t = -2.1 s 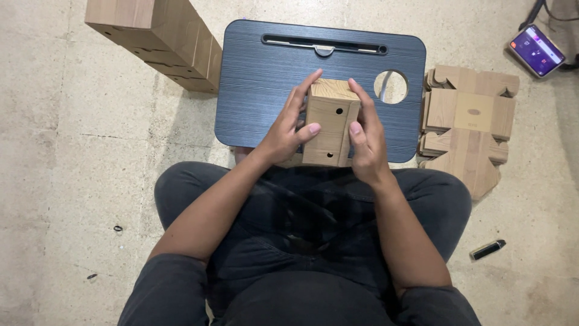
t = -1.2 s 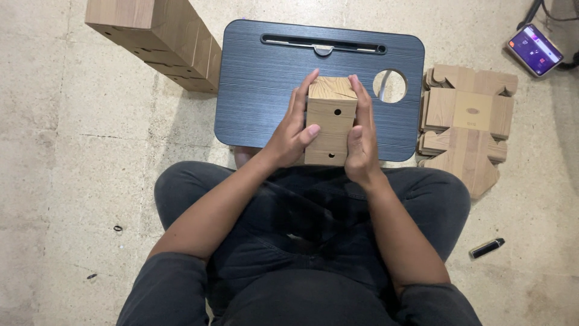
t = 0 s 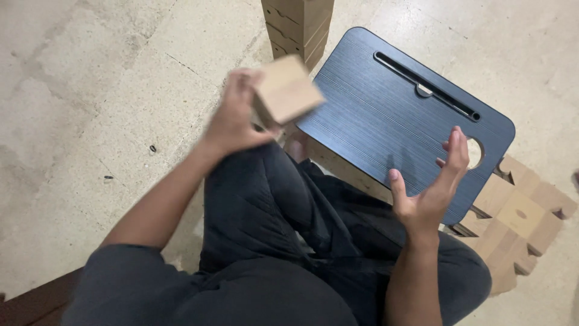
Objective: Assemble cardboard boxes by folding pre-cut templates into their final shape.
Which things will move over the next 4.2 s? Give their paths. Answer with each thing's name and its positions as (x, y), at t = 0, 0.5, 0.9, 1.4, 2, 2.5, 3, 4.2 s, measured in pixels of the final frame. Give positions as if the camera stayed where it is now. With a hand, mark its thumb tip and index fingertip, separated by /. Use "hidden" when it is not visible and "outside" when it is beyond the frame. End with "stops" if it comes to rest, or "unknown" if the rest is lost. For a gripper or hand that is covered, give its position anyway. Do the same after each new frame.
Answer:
assembled wood-print cardboard box: (284, 91) (237, 94) (233, 94) (247, 93) (285, 102) stops
pre-cut cardboard box template: (512, 226) (512, 226) (512, 226) (512, 226) (512, 226) (512, 226) (505, 103) (547, 147)
left hand: (280, 133)/(263, 73) (256, 123)/(233, 92) (251, 119)/(229, 98) (244, 110)/(238, 93) (228, 124)/(218, 113) (234, 152)/(231, 144) (335, 139)/(334, 122) (348, 149)/(346, 136)
right hand: (395, 168)/(454, 135) (357, 165)/(403, 122) (350, 158)/(388, 111) (357, 161)/(392, 114) (372, 163)/(392, 117) (428, 93)/(450, 78) (425, 106)/(451, 85) (568, 108)/(569, 111)

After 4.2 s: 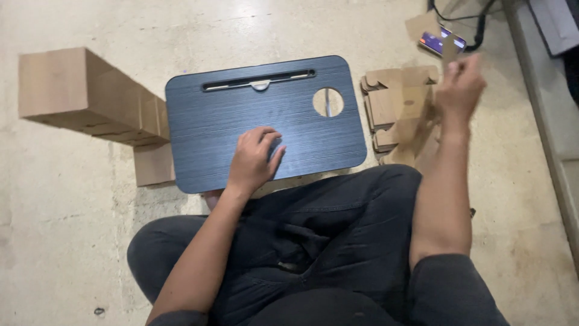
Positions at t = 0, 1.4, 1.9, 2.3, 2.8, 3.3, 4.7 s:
pre-cut cardboard box template: (425, 104) (336, 125) (343, 125) (345, 124) (346, 125) (345, 127) (367, 134)
left hand: (284, 148)/(279, 137) (320, 143)/(313, 132) (346, 155)/(342, 131) (343, 145)/(339, 130) (339, 147)/(338, 131) (339, 146)/(339, 130) (342, 149)/(339, 125)
right hand: (454, 65)/(456, 68) (355, 190)/(351, 141) (366, 153)/(362, 145) (360, 149)/(377, 119) (359, 150)/(391, 103) (367, 153)/(402, 103) (348, 157)/(372, 123)

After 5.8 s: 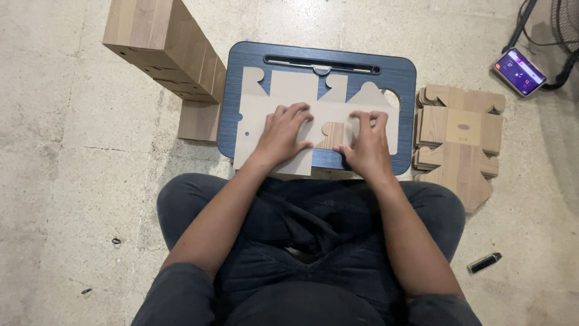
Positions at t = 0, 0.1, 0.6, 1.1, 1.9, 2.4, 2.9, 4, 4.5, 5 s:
pre-cut cardboard box template: (317, 121) (316, 122) (341, 127) (346, 125) (345, 124) (344, 125) (368, 132) (368, 132) (368, 131) (343, 118)
left hand: (311, 147)/(312, 120) (296, 148)/(300, 122) (309, 150)/(319, 127) (317, 140)/(309, 110) (306, 147)/(304, 107) (288, 143)/(295, 112) (292, 146)/(309, 133) (296, 149)/(307, 115) (293, 149)/(306, 119) (311, 135)/(306, 128)
right hand: (337, 153)/(353, 116) (338, 150)/(352, 139) (335, 195)/(317, 147) (329, 147)/(343, 125) (322, 153)/(345, 106) (332, 151)/(343, 132) (306, 179)/(294, 151) (308, 153)/(320, 115) (313, 151)/(319, 118) (321, 168)/(333, 154)

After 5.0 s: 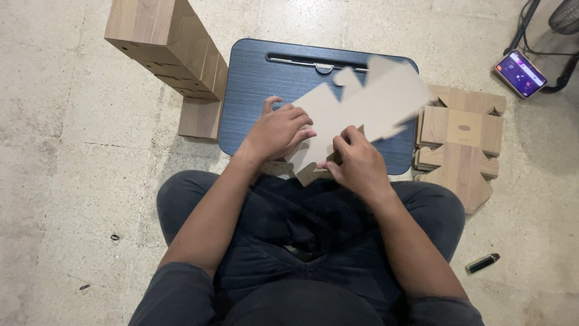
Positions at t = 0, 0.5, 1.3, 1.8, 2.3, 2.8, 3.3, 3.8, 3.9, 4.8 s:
pre-cut cardboard box template: (348, 116) (310, 125) (282, 112) (280, 113) (279, 113) (280, 113) (284, 111) (294, 113) (300, 116) (305, 116)
left hand: (316, 133)/(310, 126) (313, 143)/(319, 131) (326, 153)/(331, 129) (324, 154)/(330, 132) (327, 153)/(334, 135) (327, 156)/(326, 145) (308, 140)/(318, 126) (296, 137)/(307, 118) (310, 133)/(314, 117) (308, 139)/(308, 104)
right hand: (325, 167)/(338, 152) (368, 134)/(359, 129) (343, 164)/(340, 137) (347, 168)/(342, 141) (340, 140)/(357, 110) (355, 141)/(372, 111) (332, 188)/(325, 146) (338, 166)/(327, 141) (345, 157)/(339, 136) (341, 141)/(361, 104)

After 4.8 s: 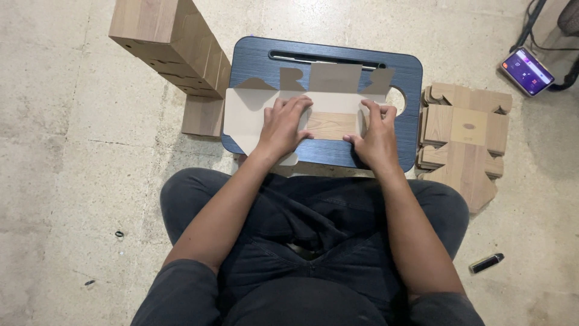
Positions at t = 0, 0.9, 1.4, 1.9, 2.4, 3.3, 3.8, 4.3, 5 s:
pre-cut cardboard box template: (308, 114) (310, 114) (335, 115) stops
left hand: (310, 137)/(311, 102) (280, 135)/(294, 117) (310, 132)/(318, 116) (313, 133)/(314, 100) (314, 135)/(312, 103) (280, 134)/(290, 122) (268, 130)/(281, 108) (270, 135)/(274, 107) (265, 136)/(269, 106)
right hand: (344, 139)/(364, 102) (329, 169)/(335, 163) (331, 159)/(321, 137) (319, 141)/(335, 107) (317, 141)/(335, 105) (310, 173)/(301, 141) (290, 152)/(293, 134) (284, 141)/(297, 117) (285, 140)/(295, 115)

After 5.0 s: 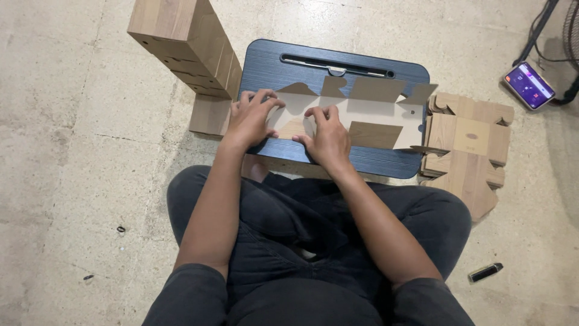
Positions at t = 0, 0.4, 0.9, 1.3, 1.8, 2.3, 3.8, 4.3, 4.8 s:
pre-cut cardboard box template: (346, 120) (342, 115) (324, 112) (323, 111) (319, 109) stops
left hand: (276, 137)/(281, 108) (259, 129)/(273, 107) (260, 104)/(268, 97) (336, 134)/(347, 118) (339, 131)/(341, 130) (338, 134)/(338, 131) (338, 133)/(341, 129) (337, 139)/(342, 131) (326, 136)/(331, 129)
right hand: (297, 142)/(308, 117) (306, 153)/(306, 122) (389, 155)/(390, 125) (393, 149)/(389, 140) (374, 145)/(371, 143) (368, 138)/(368, 136) (366, 137)/(370, 139) (359, 138)/(358, 136) (360, 139)/(349, 139)

